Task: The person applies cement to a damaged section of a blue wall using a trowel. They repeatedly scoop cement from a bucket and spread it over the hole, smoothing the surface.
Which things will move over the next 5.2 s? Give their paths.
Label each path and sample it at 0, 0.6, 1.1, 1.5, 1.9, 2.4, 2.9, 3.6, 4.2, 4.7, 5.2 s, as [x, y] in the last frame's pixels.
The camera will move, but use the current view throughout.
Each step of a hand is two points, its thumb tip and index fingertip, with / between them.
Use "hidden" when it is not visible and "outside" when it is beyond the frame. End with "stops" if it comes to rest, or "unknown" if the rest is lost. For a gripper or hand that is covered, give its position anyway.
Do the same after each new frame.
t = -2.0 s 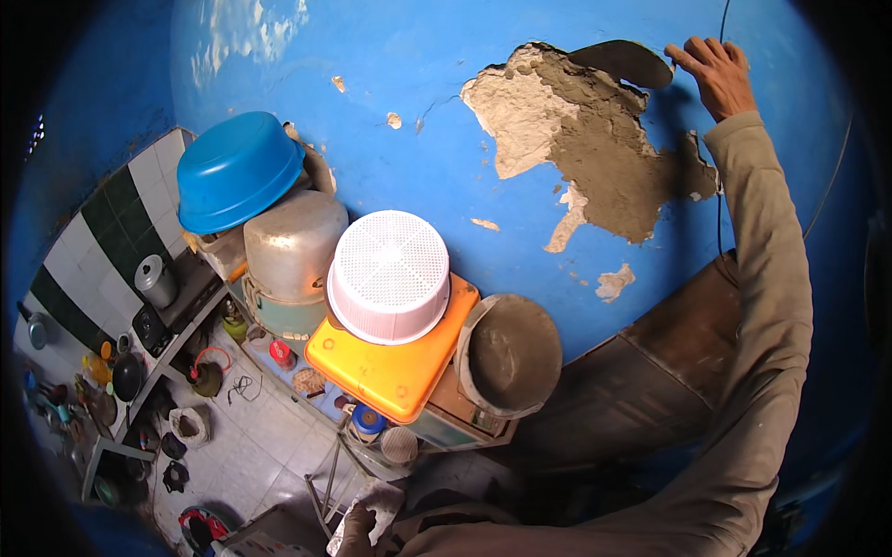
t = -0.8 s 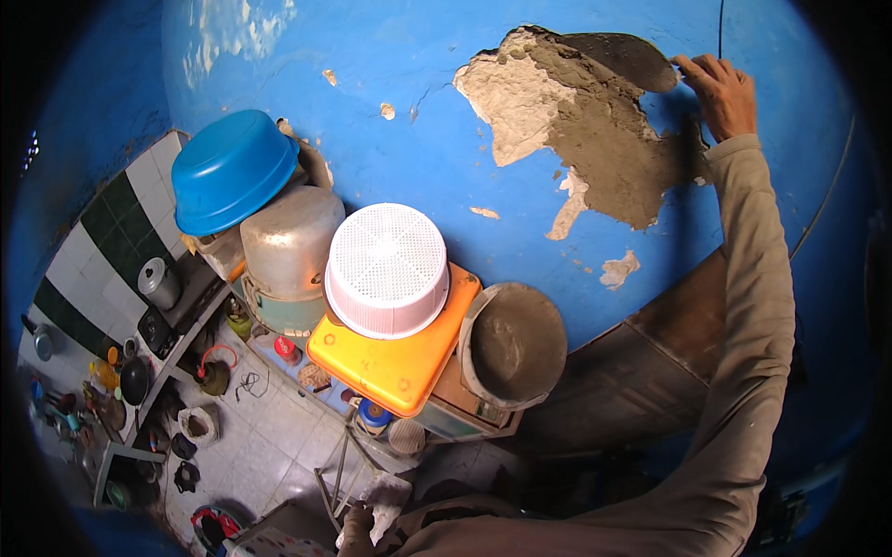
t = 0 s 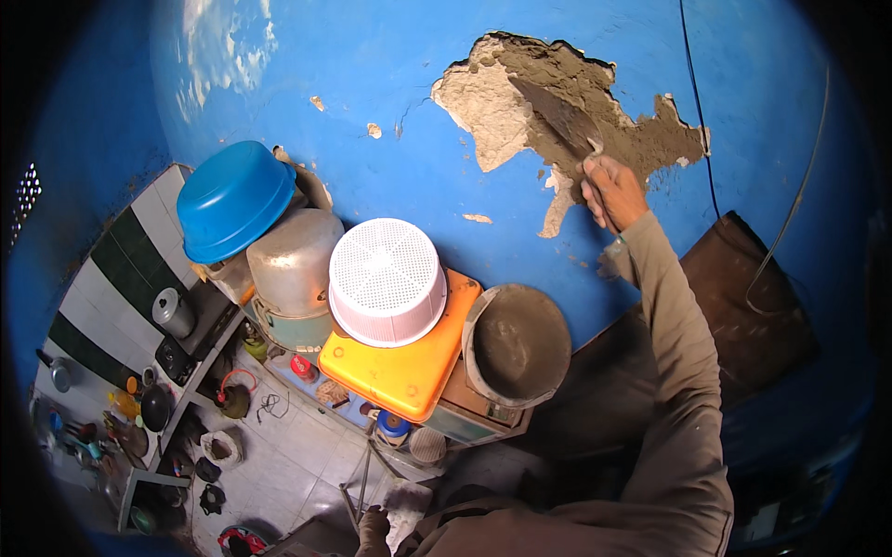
metal cement trowel: [571, 128] [593, 127] [566, 134] [593, 144] [604, 144] [614, 193] [541, 343] [513, 353] [551, 357] [591, 254] [574, 104]
left hand: [388, 515]/[382, 507] [379, 515]/[380, 510] [372, 520]/[378, 516] [371, 515]/[375, 512] [370, 521]/[373, 518] [377, 521]/[378, 518] [471, 409]/[455, 382] [490, 389]/[477, 372] [482, 392]/[472, 372] [429, 469]/[423, 459] [399, 484]/[391, 477]
right hand: [590, 164]/[582, 179] [615, 153]/[596, 162] [570, 162]/[561, 178] [600, 168]/[588, 183] [612, 173]/[599, 189] [624, 232]/[613, 246] [573, 347]/[569, 339] [532, 382]/[537, 369] [563, 387]/[567, 378] [606, 301]/[604, 287] [593, 127]/[584, 134]

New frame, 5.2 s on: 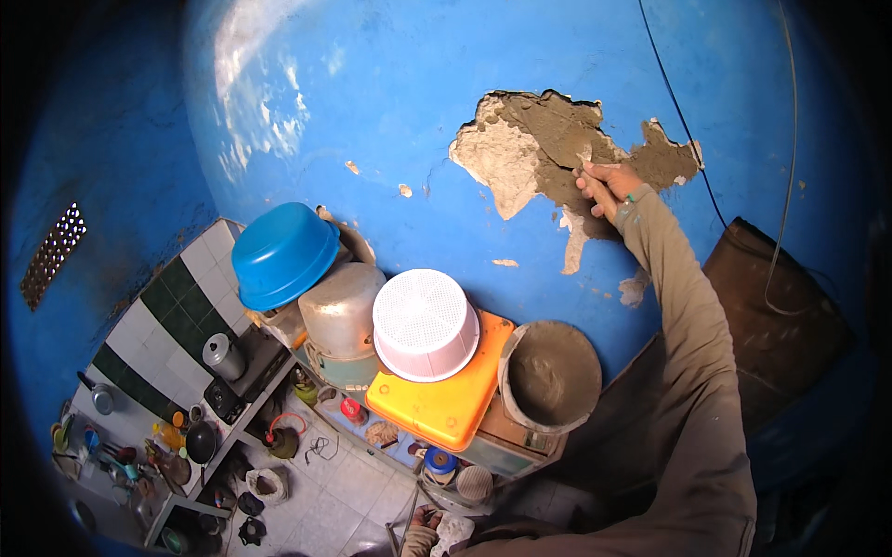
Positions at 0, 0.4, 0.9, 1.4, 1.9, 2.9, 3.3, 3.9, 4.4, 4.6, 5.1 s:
metal cement trowel: [567, 146] [596, 156] [637, 248] [583, 354] [550, 389] [584, 382] [598, 351] [580, 187] [617, 207] [605, 209] [584, 181]
left hand: [441, 514]/[433, 508] [434, 514]/[428, 510] [427, 523]/[419, 517] [468, 490]/[467, 480] [519, 413]/[502, 391] stops
right hand: [587, 165]/[581, 173] [623, 178]/[617, 188] [655, 296]/[644, 298] [617, 367]/[616, 356] [575, 393]/[569, 387] [592, 410]/[597, 400] [610, 387]/[612, 377] [593, 211]/[585, 216] [631, 233]/[625, 241] [611, 242]/[611, 244] [582, 210]/[592, 210]

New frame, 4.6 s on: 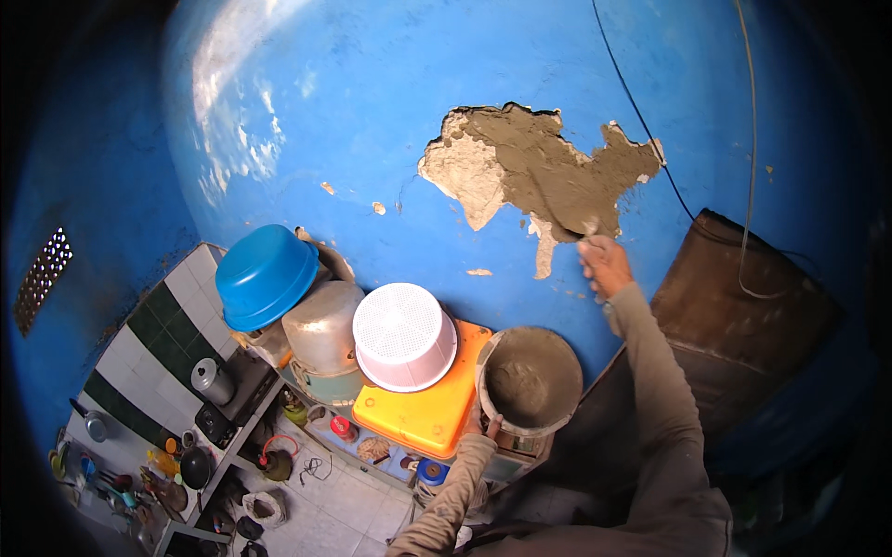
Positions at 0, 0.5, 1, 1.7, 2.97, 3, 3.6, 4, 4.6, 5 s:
metal cement trowel: [576, 213] [555, 188] [594, 212] [607, 238] [528, 401] [530, 399] [553, 392] [516, 413] [560, 398] [569, 387]
left hand: [499, 418]/[482, 398] [500, 416]/[483, 394] [502, 416]/[485, 395] [500, 415]/[480, 392] [492, 426]/[478, 405] [492, 426]/[478, 405] [495, 433]/[479, 410] [491, 438]/[476, 416] [499, 422]/[485, 401] [497, 414]/[485, 398]
right hand: [583, 245]/[584, 247] [554, 216]/[565, 215] [596, 245]/[595, 257] [618, 277]/[617, 281] [553, 407]/[555, 404] [559, 404]/[562, 401] [585, 394]/[578, 386] [541, 438]/[541, 424] [566, 429]/[575, 417] [581, 419]/[587, 411]

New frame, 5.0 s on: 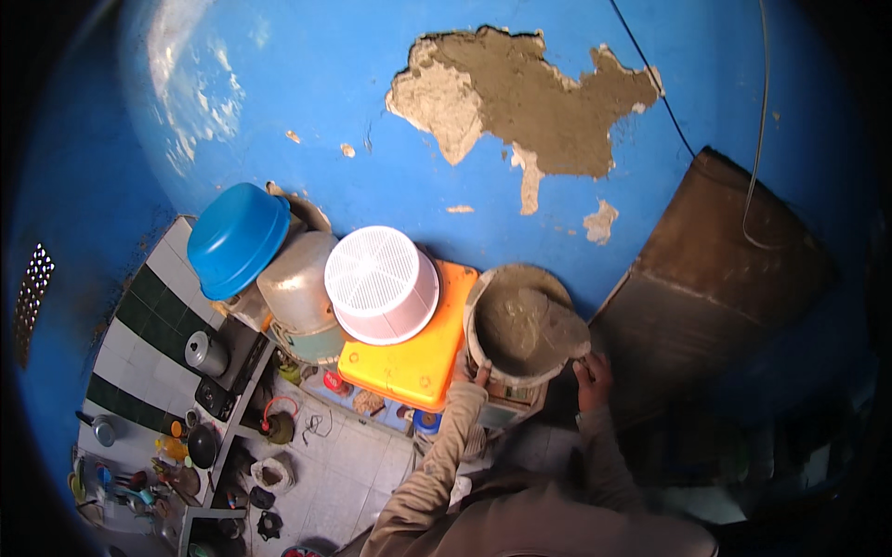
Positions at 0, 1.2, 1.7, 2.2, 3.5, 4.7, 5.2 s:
metal cement trowel: [563, 331] [513, 159] [504, 181] [537, 135] [540, 135] [546, 317] [543, 324]
right hand: [577, 366]/[583, 356] [549, 204]/[544, 188] [549, 223]/[538, 210] [564, 154]/[562, 163] [559, 164]/[560, 174] [571, 334]/[570, 328] [577, 334]/[575, 324]

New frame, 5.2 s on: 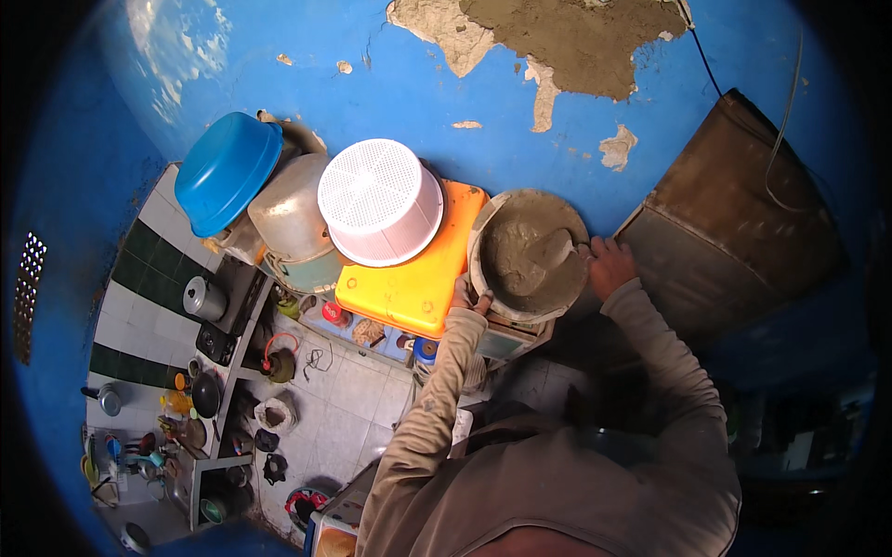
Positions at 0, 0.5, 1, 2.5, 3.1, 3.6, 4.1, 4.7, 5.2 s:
metal cement trowel: [553, 248] [519, 283] [554, 263] [512, 68] [572, 60] [541, 40] [536, 49] [545, 64] [574, 45]
right hand: [589, 262]/[587, 251] [553, 311]/[550, 293] [564, 300]/[572, 287] [539, 106]/[533, 109] [599, 95]/[600, 106] [565, 56]/[577, 75] [565, 74]/[573, 82] [573, 94]/[583, 96] [603, 64]/[611, 78]

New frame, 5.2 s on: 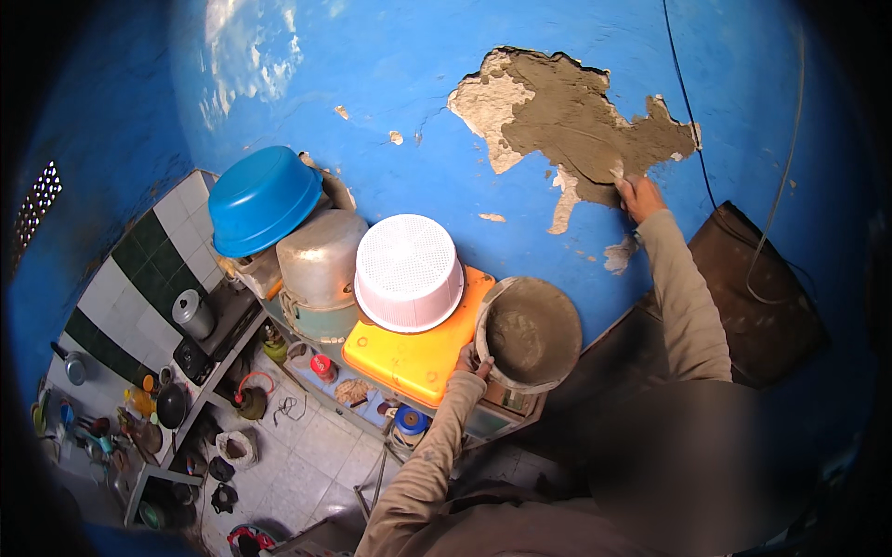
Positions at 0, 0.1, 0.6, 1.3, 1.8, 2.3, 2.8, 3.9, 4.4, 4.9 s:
metal cement trowel: [598, 159] [609, 167] [566, 192] [576, 180] [605, 157] [591, 301] [556, 339] [529, 354] [528, 365] [542, 339]
left hand: [490, 360]/[480, 345] [492, 359]/[482, 344] [490, 360]/[479, 344] [491, 359]/[481, 345] [487, 360]/[479, 346] [482, 358]/[471, 344] [486, 375]/[477, 365] stops
right hand: [620, 179]/[624, 192] [629, 193]/[632, 204] [578, 216]/[584, 224] [584, 208]/[588, 217] [613, 183]/[614, 196] [611, 331]/[617, 322] [576, 372]/[576, 363] [548, 372]/[548, 358] [551, 383]/[552, 369] [558, 371]/[559, 353]

